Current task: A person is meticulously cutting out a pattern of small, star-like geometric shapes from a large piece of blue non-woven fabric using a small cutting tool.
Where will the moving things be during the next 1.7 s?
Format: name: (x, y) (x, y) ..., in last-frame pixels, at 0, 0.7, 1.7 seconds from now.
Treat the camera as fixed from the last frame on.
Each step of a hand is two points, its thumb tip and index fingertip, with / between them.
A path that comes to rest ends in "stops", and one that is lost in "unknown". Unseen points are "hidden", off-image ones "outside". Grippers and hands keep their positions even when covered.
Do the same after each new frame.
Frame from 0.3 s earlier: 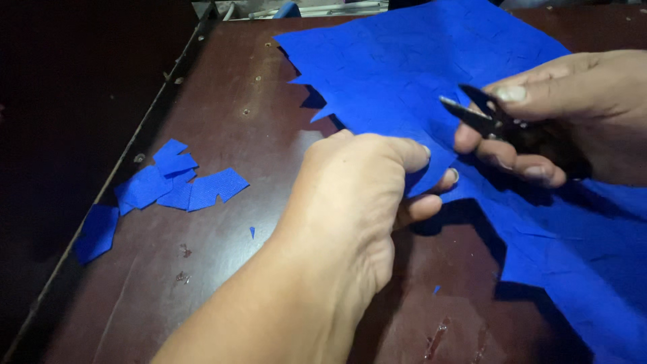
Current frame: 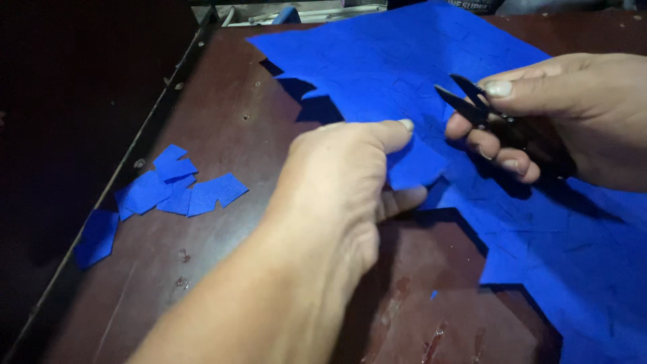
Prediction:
black thread snips: (508, 125) (494, 134) (475, 135)
left hand: (409, 116)/(400, 117) (367, 96)/(367, 92) (364, 83)/(369, 92)
right hand: (481, 91)/(449, 134) (465, 97)/(442, 144) (436, 125)/(439, 167)

